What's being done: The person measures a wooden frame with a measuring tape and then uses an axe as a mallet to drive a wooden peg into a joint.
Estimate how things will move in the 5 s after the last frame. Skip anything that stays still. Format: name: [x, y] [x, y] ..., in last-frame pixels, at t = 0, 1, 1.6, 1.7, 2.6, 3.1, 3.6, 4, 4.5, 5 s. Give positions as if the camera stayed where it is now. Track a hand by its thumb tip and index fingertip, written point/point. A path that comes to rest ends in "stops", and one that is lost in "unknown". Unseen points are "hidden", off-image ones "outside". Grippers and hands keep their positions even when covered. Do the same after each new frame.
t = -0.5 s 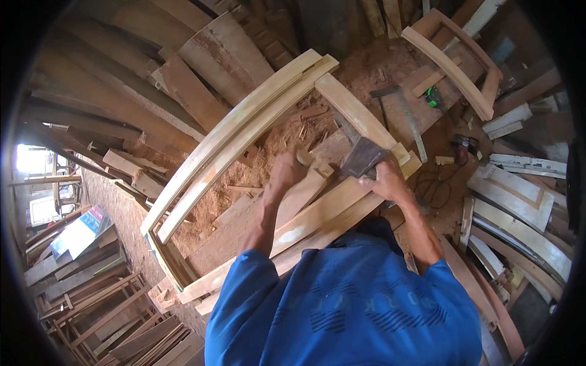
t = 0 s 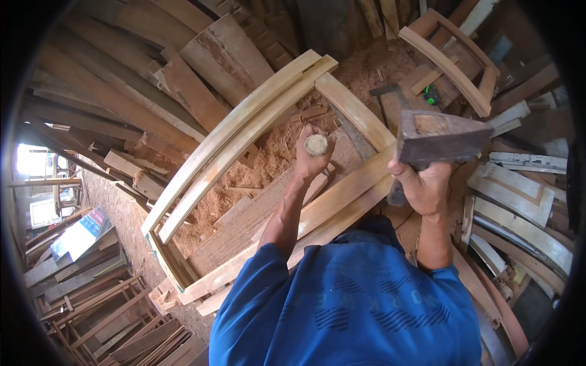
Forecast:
axe with dark steel head: [435, 144] [475, 144] [474, 117] [377, 142] [398, 134] [397, 132] [419, 130] [352, 135] [356, 126] [360, 146]
chisel with round wooden handle: [316, 145] [321, 148] [330, 156] [334, 157] [314, 146] [293, 137] [304, 135] [312, 145] [318, 157] [324, 166]
left hand: [333, 138]/[324, 137] [337, 144]/[333, 141] [342, 157]/[342, 148] [345, 159]/[346, 147] [327, 139]/[322, 135] [306, 126]/[300, 127] [320, 127]/[315, 127] [329, 142]/[326, 136] [330, 152]/[329, 145] [337, 163]/[335, 149]
right hand: [389, 161]/[399, 153] [417, 147]/[425, 145] [386, 124]/[389, 120] [366, 150]/[370, 145] [369, 156]/[370, 138] [364, 153]/[367, 137] [377, 148]/[384, 133] [353, 151]/[355, 140] [360, 145]/[360, 138] [350, 157]/[349, 148]

